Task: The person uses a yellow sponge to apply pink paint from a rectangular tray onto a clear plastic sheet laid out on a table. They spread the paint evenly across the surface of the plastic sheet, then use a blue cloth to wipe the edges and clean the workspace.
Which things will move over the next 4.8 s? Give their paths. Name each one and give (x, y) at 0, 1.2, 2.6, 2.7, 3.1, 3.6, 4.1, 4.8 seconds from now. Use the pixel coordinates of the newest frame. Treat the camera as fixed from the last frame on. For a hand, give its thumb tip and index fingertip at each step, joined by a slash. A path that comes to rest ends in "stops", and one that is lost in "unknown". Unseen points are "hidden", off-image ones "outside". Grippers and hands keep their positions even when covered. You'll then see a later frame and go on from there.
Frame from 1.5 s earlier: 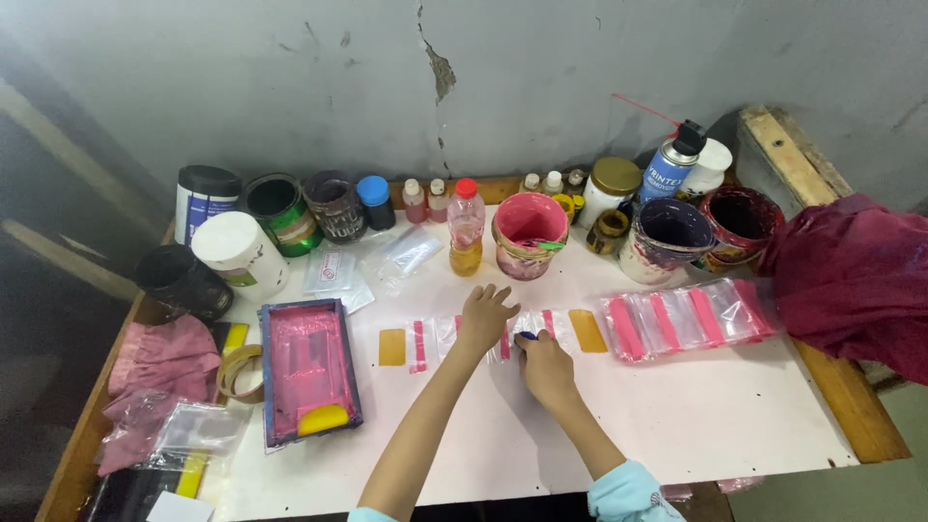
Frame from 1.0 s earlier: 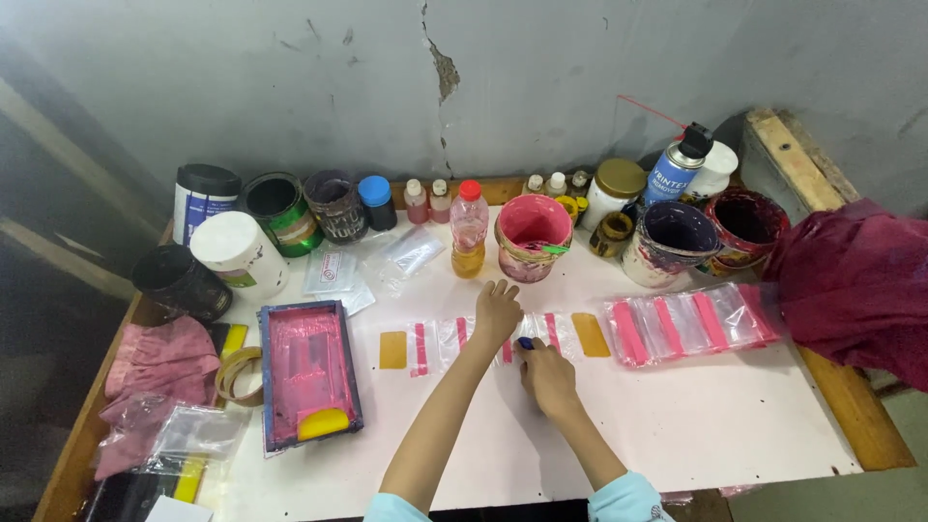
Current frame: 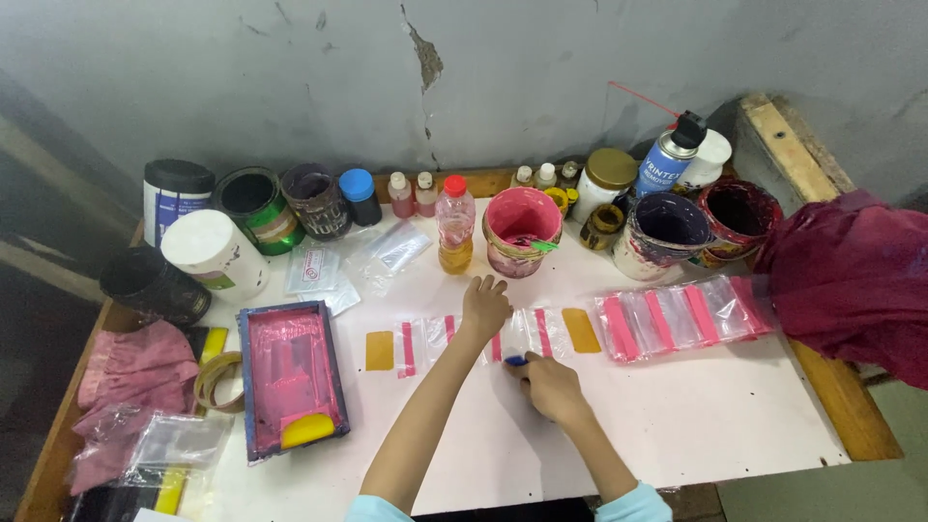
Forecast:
blue cloth: (516, 361) (522, 313) (531, 306) (553, 335) (567, 377) (567, 390) (532, 440) (451, 457)
left hand: (510, 308)/(502, 304) (517, 392)/(522, 352) (459, 393)/(469, 357) (461, 392)/(468, 363) (499, 384)/(522, 350) (512, 358)/(530, 335) (524, 394)/(529, 381) (448, 444)/(445, 430)
right hand: (525, 386)/(514, 380) (527, 314)/(526, 313) (525, 309)/(532, 312) (539, 337)/(547, 340) (562, 371)/(556, 359) (557, 382)/(555, 383) (532, 423)/(524, 413) (459, 449)/(440, 428)

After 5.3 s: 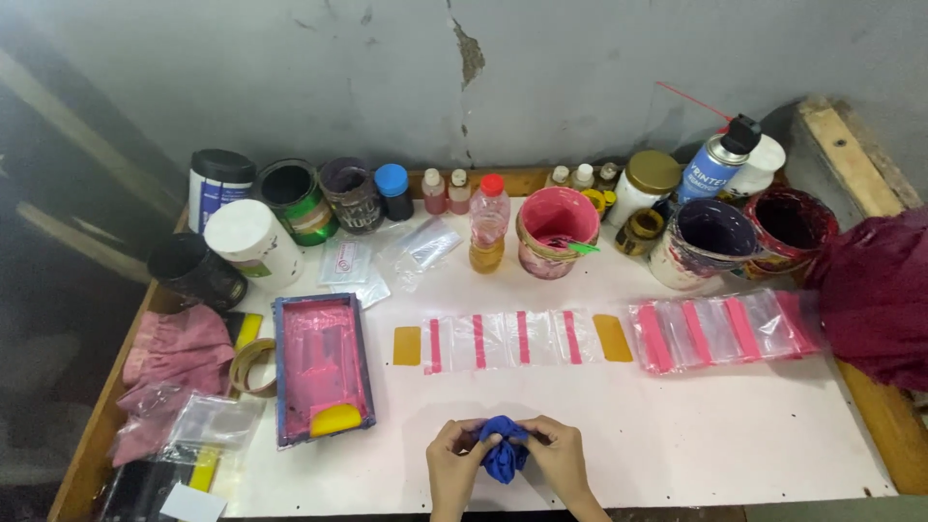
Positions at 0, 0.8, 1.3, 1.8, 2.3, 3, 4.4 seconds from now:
blue cloth: (502, 448) (517, 441) (505, 430) (505, 430) (505, 430) (514, 424) (517, 439)
left hand: (499, 435)/(490, 423) (475, 423)/(468, 453) (443, 426)/(444, 426) (456, 439)/(448, 415) (469, 434)/(459, 402) (536, 452)/(514, 402) (487, 413)/(487, 392)
right hand: (517, 433)/(509, 426) (516, 427)/(514, 406) (565, 399)/(594, 425) (573, 415)/(572, 399) (575, 406)/(576, 378) (579, 404)/(564, 392) (509, 429)/(504, 400)

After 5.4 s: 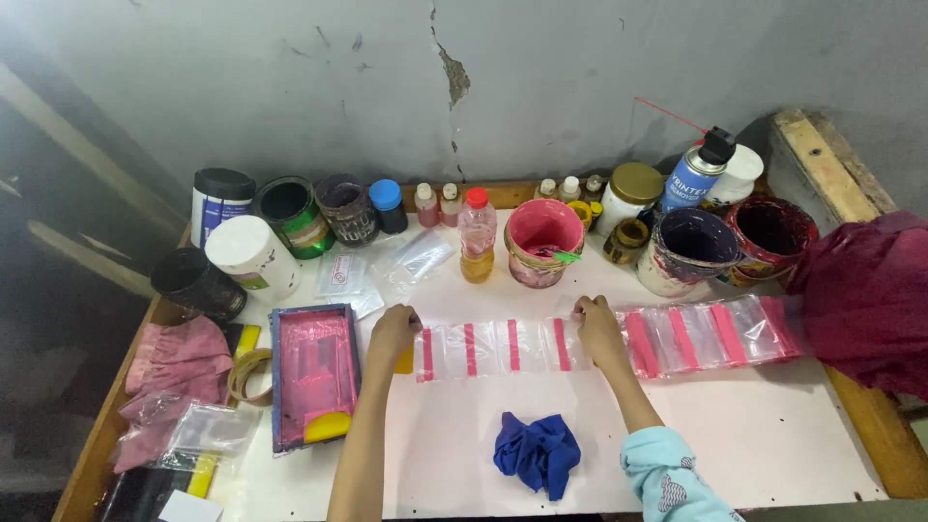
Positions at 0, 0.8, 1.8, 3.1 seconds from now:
clear plastic sheet with pink stripes: (497, 348) (497, 346) (510, 346) (690, 334)
left hand: (418, 326)/(418, 326) (414, 326)/(415, 326) (430, 327)/(427, 326) (615, 313)/(611, 311)
right hand: (579, 317)/(577, 315) (582, 317)/(584, 316) (600, 317)/(604, 317) (776, 300)/(796, 285)

